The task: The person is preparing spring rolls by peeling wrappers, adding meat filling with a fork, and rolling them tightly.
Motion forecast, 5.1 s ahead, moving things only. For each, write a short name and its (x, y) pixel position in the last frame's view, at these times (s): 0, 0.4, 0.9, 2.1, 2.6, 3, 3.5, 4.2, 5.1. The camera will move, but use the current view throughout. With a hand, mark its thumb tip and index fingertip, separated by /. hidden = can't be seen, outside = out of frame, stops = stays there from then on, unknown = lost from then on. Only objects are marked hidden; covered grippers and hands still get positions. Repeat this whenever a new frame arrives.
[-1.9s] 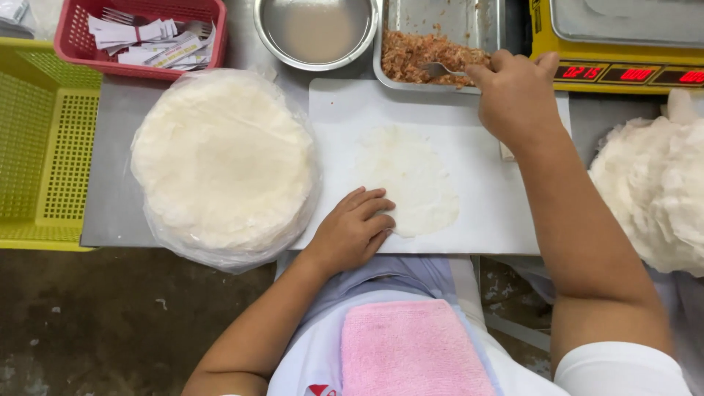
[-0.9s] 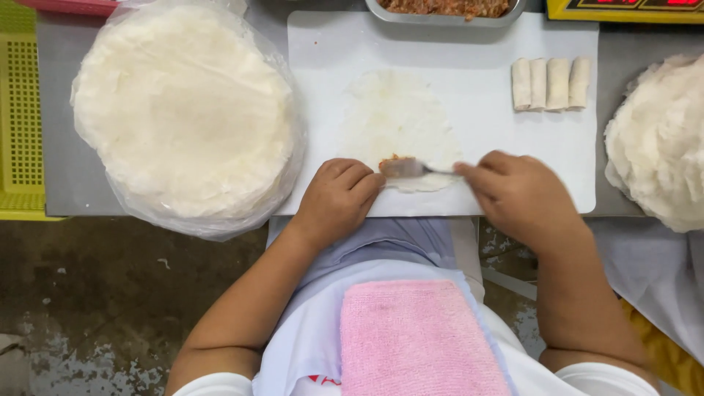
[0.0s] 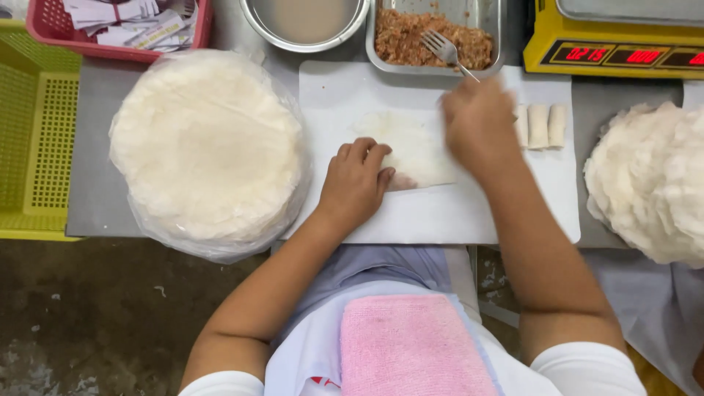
metal fork: (458, 63) (463, 86) stops
spring roll wrapper: (409, 152) (394, 163) (393, 165) (395, 152) (396, 154) (392, 146) (389, 169) stops
portion of meat filling: (403, 180) (397, 202) (394, 189) hidden hidden hidden hidden hidden hidden
left hand: (389, 174)/(386, 159) (389, 205)/(390, 191) (373, 182)/(367, 176) (387, 190)/(400, 180) (391, 175)/(388, 171) (393, 178)/(392, 165) (384, 198)/(390, 187) (385, 202)/(391, 193) (385, 199)/(383, 192)
right hand: (451, 106)/(451, 109) (406, 203)/(411, 197) (408, 173)/(419, 162) (404, 200)/(395, 192) (400, 183)/(405, 179) (402, 163)/(398, 145) (380, 44)/(349, 28) (427, 157)/(379, 149) (425, 196)/(408, 185)

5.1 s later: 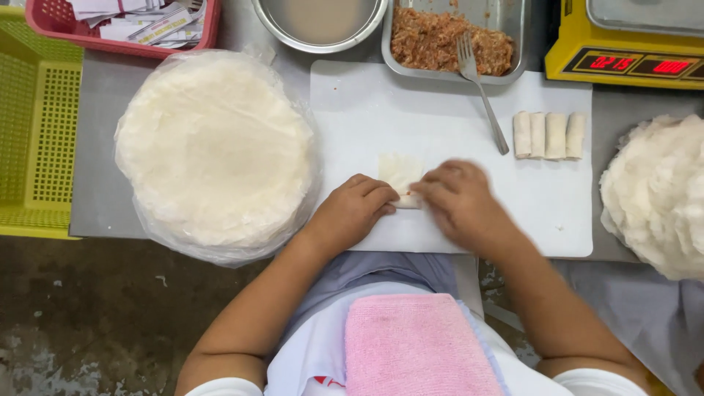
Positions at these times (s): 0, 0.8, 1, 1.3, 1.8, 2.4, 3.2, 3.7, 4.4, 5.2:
metal fork: (480, 90) (480, 90) (480, 90) (480, 90) (480, 90) (480, 90) (480, 90) (480, 90) (480, 90) (458, 53)
spring roll wrapper: (400, 184) (400, 174) (402, 169) (405, 161) (397, 168) (571, 133) (554, 133) stops
spring roll wrapper: hidden hidden hidden hidden hidden (218, 139) (181, 166) (258, 278) (393, 172) (394, 166)
left hand: (396, 205)/(394, 197) (393, 184)/(391, 178) (391, 163)/(386, 164) (394, 149)/(392, 148) (391, 154)/(382, 157) (212, 182)/(195, 172) (157, 178)/(154, 188) (305, 225)/(280, 173) (360, 216)/(377, 203) (426, 208)/(427, 156)
right hand: (437, 202)/(419, 190) (407, 183)/(407, 177) (412, 169)/(414, 169) (416, 146)/(418, 148) (399, 174)/(406, 159) (546, 147)/(550, 141) (271, 201)/(261, 195) (322, 206)/(312, 171) (464, 189)/(444, 176) (491, 59)/(467, 49)

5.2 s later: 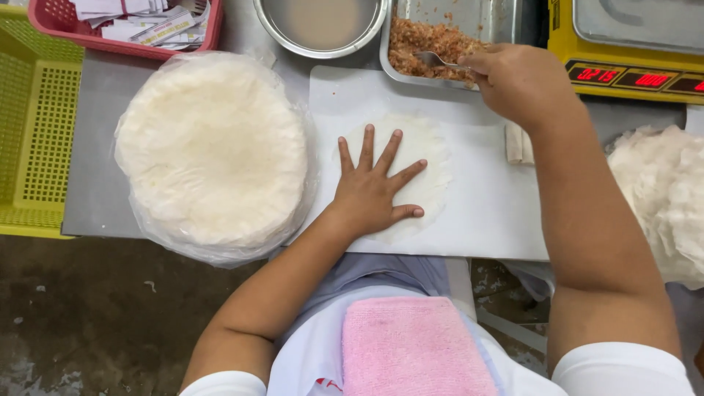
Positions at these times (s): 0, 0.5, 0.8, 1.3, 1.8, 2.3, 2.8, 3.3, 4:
metal fork: (453, 66) (462, 149) (444, 195) (422, 217) (472, 89) (478, 76) stops
spring roll wrapper: (398, 172) (398, 172) (398, 172) (398, 172) (395, 163) (391, 161) (391, 158) (397, 156) (401, 153)
portion of meat filling: hidden (423, 151) (396, 206) (395, 205) (394, 200) (393, 195) (392, 191) hidden hidden
left hand: (422, 214)/(423, 163) (392, 250)/(393, 233) (374, 232)/(380, 242) (376, 230)/(381, 242) (382, 203)/(386, 196) (384, 212)/(387, 201) (370, 185)/(367, 180) (374, 189)/(364, 180) (390, 201)/(397, 191)
right hand: (484, 72)/(462, 62) (495, 160)/(481, 150) (477, 210)/(466, 202) (462, 223)/(443, 212) (506, 118)/(496, 113) (399, 215)/(399, 196) (417, 183)/(419, 182) (396, 195)/(390, 177) (411, 205)/(402, 198)

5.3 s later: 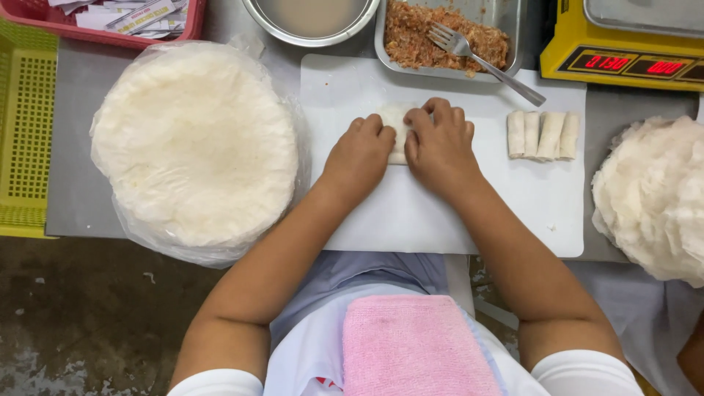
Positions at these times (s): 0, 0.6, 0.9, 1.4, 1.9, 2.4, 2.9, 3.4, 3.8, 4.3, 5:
spring roll wrapper: (398, 136) (395, 153) (390, 173) (384, 193) (383, 195) (381, 191) (382, 193) (384, 189) (382, 191) (385, 181) (385, 183)
left hand: (386, 142)/(386, 143) (380, 176)/(388, 173) (371, 195)/(389, 183) (372, 216)/(382, 206) (373, 219)/(376, 207) (372, 208)/(366, 202) (367, 189)/(365, 188) (374, 181)/(367, 185) (376, 199)/(373, 183) (369, 170)/(365, 171) (379, 160)/(368, 162)
right hand: (413, 135)/(410, 125) (411, 57)/(366, 22) (396, 33)/outside (426, 176)/(375, 165) (454, 196)/(405, 173) (388, 209)/(392, 207) (390, 194)/(393, 200) (395, 169)/(397, 175) (389, 205)/(388, 192) (396, 177)/(398, 176) (388, 179)/(391, 169)

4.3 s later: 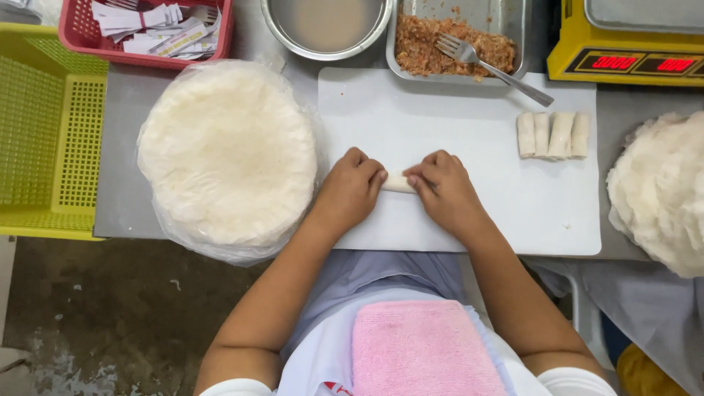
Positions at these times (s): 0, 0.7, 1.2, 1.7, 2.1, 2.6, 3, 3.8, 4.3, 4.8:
spring roll wrapper: (398, 181) (398, 184) (404, 209) (541, 138) (531, 141) stops
spring roll wrapper: hidden hidden hidden hidden hidden hidden hidden (233, 144) (241, 150) (241, 162)
bunch of round wrappers: (227, 156) (227, 156) (227, 156) (227, 156) (227, 156) (210, 148) (316, 122) (233, 146) (235, 149) (227, 158)
left hand: (383, 172)/(379, 173) (392, 162)/(382, 165) (400, 196)/(392, 197) (199, 180)/(172, 166) (177, 190)/(157, 179) (147, 222)/(131, 206) (269, 215)/(227, 174) (201, 198)/(176, 159) (223, 208)/(174, 171) (208, 200)/(209, 195)
right hand: (409, 178)/(411, 177) (401, 181)/(404, 171) (397, 234)/(410, 189) (523, 147)/(553, 130) (290, 221)/(274, 190) (243, 198)/(240, 182) (391, 117)/(345, 90) (260, 202)/(252, 190) (272, 167)/(269, 166) (267, 194)/(261, 187)

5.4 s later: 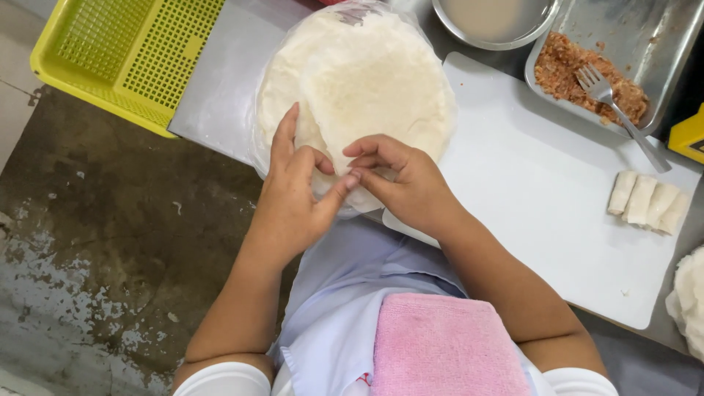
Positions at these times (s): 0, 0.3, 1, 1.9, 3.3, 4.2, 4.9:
metal fork: (619, 114) (619, 114) (619, 114) (619, 114) (625, 97) (611, 94) (512, 220)
spring roll wrapper: (372, 116) (364, 116) (362, 130) (406, 111) (499, 177) stops
portion of meat filling: hidden hidden hidden hidden hidden (559, 73) (470, 212)
left hand: (351, 182)/(326, 175) (326, 165)/(311, 157) (359, 122)/(326, 118) (300, 98)/(279, 118) (460, 227)/(468, 229) (457, 225)/(465, 226) (456, 213)/(458, 227)
right hand: (356, 174)/(349, 157) (388, 139)/(385, 119) (368, 110)/(370, 93) (482, 95)/(478, 98) (669, 125)/(641, 110) (638, 107)/(629, 96) (561, 249)/(544, 227)

